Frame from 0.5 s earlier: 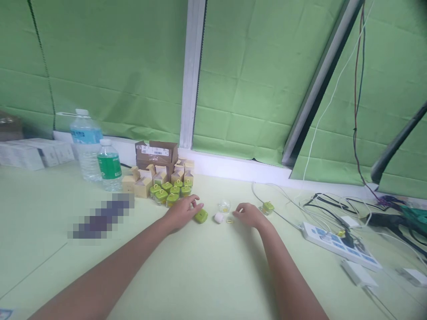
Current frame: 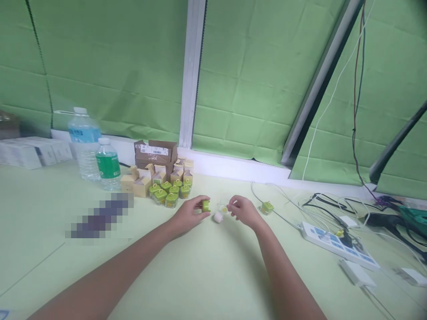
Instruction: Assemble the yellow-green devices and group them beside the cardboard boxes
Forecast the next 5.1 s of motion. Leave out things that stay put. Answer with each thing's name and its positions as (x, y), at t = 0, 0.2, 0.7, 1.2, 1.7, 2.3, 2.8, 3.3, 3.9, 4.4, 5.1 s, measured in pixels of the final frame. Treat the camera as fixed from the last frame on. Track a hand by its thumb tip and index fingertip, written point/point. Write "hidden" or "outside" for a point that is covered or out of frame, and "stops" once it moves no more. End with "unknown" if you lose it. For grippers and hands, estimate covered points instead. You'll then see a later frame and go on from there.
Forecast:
yellow-green plastic cap: (206, 205) (209, 206) (210, 209) (211, 207) (212, 205) (214, 206) (211, 208) (204, 206) (203, 210) (202, 212) (203, 214)
small white cylindrical part: (218, 217) (218, 217) hidden hidden hidden hidden hidden (218, 211) (210, 206) (208, 209) (207, 210)
small thin yellowish insert: (226, 209) (217, 205) hidden hidden hidden hidden hidden hidden hidden hidden hidden
left hand: (209, 213)/(211, 200) (212, 215)/(213, 201) (215, 216)/(215, 202) (212, 213)/(215, 199) (211, 206)/(210, 202) (204, 205)/(207, 204) (210, 215)/(215, 200) (204, 212)/(209, 198) (206, 214)/(213, 200) (211, 217)/(211, 208) (211, 219)/(212, 204)
right hand: (229, 208)/(229, 208) (218, 204)/(220, 207) (214, 210)/(210, 214) (215, 206)/(208, 207) (214, 204)/(210, 210) (208, 211)/(212, 212) (206, 210)/(209, 211) (216, 214)/(216, 211) (209, 208)/(211, 205) (206, 212)/(206, 207) (205, 212)/(204, 210)

